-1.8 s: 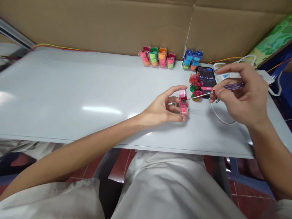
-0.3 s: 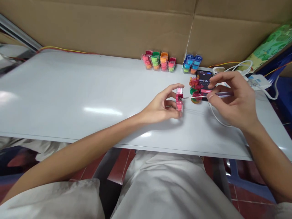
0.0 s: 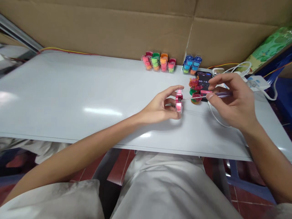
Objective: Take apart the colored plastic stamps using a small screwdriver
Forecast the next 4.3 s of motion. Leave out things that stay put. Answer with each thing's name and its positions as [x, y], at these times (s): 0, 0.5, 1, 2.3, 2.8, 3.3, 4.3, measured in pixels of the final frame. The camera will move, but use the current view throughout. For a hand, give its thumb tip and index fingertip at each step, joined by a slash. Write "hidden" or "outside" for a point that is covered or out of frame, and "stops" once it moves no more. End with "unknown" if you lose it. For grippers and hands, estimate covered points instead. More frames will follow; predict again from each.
purple-handled screwdriver: [210, 96] [207, 96] [205, 95] [205, 100] [203, 101] [205, 101] [206, 99]
pink plastic stamp: [179, 101] [175, 105] [173, 100] [171, 88] [179, 67] [173, 58] hidden
left hand: [180, 117]/[186, 88] [174, 117]/[182, 95] [173, 113]/[178, 92] [164, 94]/[171, 90] [175, 76]/[177, 72] [174, 66]/[173, 61] unknown
right hand: [208, 96]/[211, 84] [208, 97]/[208, 87] [206, 93]/[208, 86] [205, 98]/[205, 90] [203, 99]/[202, 91] [204, 97]/[204, 91] [206, 96]/[206, 88]

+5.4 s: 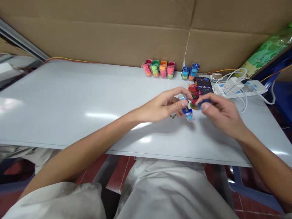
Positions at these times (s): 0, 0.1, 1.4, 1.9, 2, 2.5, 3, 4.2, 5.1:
purple-handled screwdriver: hidden hidden [214, 101] [221, 98] [225, 96] [206, 110] [205, 111] [196, 113] [194, 114]
blue plastic stamp: [186, 109] [177, 100] [162, 97] [175, 104] [179, 110] [188, 126] stops
translucent blue oval lid: [204, 104] [203, 104] [198, 100] [193, 101] stops
left hand: [193, 104]/[193, 101] [184, 95]/[183, 93] [164, 103]/[162, 99] [174, 109]/[179, 101] [178, 115]/[185, 105] [181, 128]/[193, 127] [181, 129]/[191, 128] [188, 127]/[194, 125] [193, 122]/[190, 124]

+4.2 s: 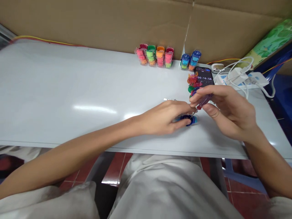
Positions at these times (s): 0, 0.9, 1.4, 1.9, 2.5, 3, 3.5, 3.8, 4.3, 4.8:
purple-handled screwdriver: [199, 106] [198, 108] [198, 107] [198, 107] [198, 106] [205, 104] [220, 93] [213, 92] [234, 92] [211, 95]
blue plastic stamp: [188, 120] [189, 121] [189, 120] [190, 121] [189, 120] [187, 121] [174, 98] [174, 97] [171, 90] [170, 87]
left hand: [189, 122]/[194, 120] [194, 116]/[191, 119] [195, 116]/[191, 118] [190, 116]/[194, 119] [190, 116]/[195, 119] [186, 128]/[192, 115] [171, 95]/[178, 96] [170, 95]/[177, 96] [174, 84]/[172, 88] [173, 84]/[169, 82]
right hand: [204, 112]/[202, 91] [196, 118]/[208, 86] [198, 112]/[203, 89] [201, 110]/[200, 89] [199, 111]/[200, 87] [203, 106]/[210, 83] [215, 100]/[219, 85] [211, 99]/[219, 86] [247, 74]/[240, 61] [200, 97]/[199, 96]

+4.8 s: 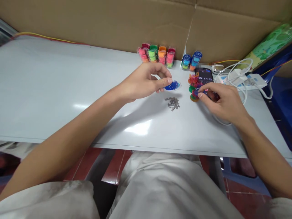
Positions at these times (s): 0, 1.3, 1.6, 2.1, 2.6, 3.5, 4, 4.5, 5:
purple-handled screwdriver: [211, 95] [208, 109] [212, 107] [213, 105] [214, 108] [211, 108] [211, 108] [223, 99] [216, 105]
blue plastic stamp: [172, 86] [165, 86] [168, 84] [176, 71] [178, 65] hidden hidden hidden [178, 62]
blue plastic stamp: [186, 60] [186, 60] [186, 60] [186, 60] [186, 60] [188, 59] [186, 59] [194, 70] [195, 105]
translucent blue oval lid: [197, 93] [197, 107] [198, 107] [200, 107] [208, 104] [206, 104] [206, 104] [200, 110] [200, 110]
translucent blue oval lid: [187, 57] [187, 57] [187, 57] [187, 57] [187, 57] [188, 57] [186, 57] [194, 67] [195, 103]
left hand: [175, 83]/[170, 81] [160, 93]/[167, 90] [161, 92]/[167, 90] [171, 80]/[174, 76] [173, 73]/[177, 67] [181, 63]/[185, 61] [186, 65]/[186, 61] [193, 59]/[201, 62] [194, 107]/[204, 104]
right hand: [200, 96]/[199, 95] [202, 110]/[200, 114] [201, 109]/[197, 110] [202, 104]/[199, 106] [204, 104]/[198, 106] [202, 105]/[197, 107] [202, 104]/[197, 107] [202, 101]/[204, 84] [195, 114]/[196, 106]

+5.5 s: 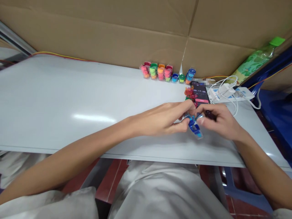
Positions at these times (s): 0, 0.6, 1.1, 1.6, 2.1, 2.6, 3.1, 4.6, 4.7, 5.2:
purple-handled screwdriver: [209, 114] [217, 108] [212, 113] [211, 116] [208, 119] [211, 117] hidden hidden hidden hidden
blue plastic stamp: [194, 127] [192, 136] [193, 134] [192, 134] [192, 134] [192, 133] [192, 134] [194, 114] [194, 115] [191, 121]
translucent blue oval lid: [199, 117] [204, 107] [199, 116] [200, 119] [198, 119] [196, 119] [196, 120] hidden hidden hidden
left hand: [189, 122]/[190, 119] [190, 135]/[196, 132] [193, 144]/[194, 138] [191, 143]/[193, 138] [191, 143]/[193, 138] [191, 143]/[192, 138] [191, 143]/[192, 138] [191, 115]/[185, 106] [191, 114]/[189, 106] [188, 123]/[192, 111]
right hand: [195, 119]/[197, 120] [199, 115]/[201, 107] [200, 120]/[198, 113] [200, 123]/[198, 118] [198, 123]/[192, 114] [199, 123]/[194, 115] [202, 124]/[197, 123] [194, 124]/[185, 106] [195, 125]/[185, 109] [194, 131]/[193, 127]

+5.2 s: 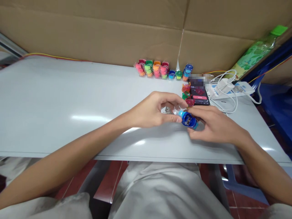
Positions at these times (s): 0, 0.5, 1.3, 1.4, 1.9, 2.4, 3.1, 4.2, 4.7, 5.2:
purple-handled screwdriver: hidden [200, 123] [201, 102] [201, 100] [202, 89] [197, 88] [203, 95] [186, 116] [185, 124] [184, 126]
blue plastic stamp: [188, 119] [183, 125] [181, 130] [180, 130] [181, 131] [181, 132] [177, 128] [179, 132] stops
left hand: [184, 122]/[188, 110] [182, 131]/[186, 120] [183, 136]/[186, 128] [183, 136]/[185, 129] [184, 137]/[185, 130] [183, 138]/[185, 132] [176, 134]/[182, 128] [174, 137]/[181, 130] [174, 137]/[181, 133] [174, 137]/[182, 133]
right hand: [191, 129]/[190, 125] [185, 134]/[189, 131] [206, 92]/[202, 94] [207, 91]/[203, 92] [195, 89]/[194, 93] [191, 90]/[195, 95] [199, 90]/[192, 80] [184, 118]/[183, 109] [188, 125]/[186, 126] [188, 122]/[188, 124]

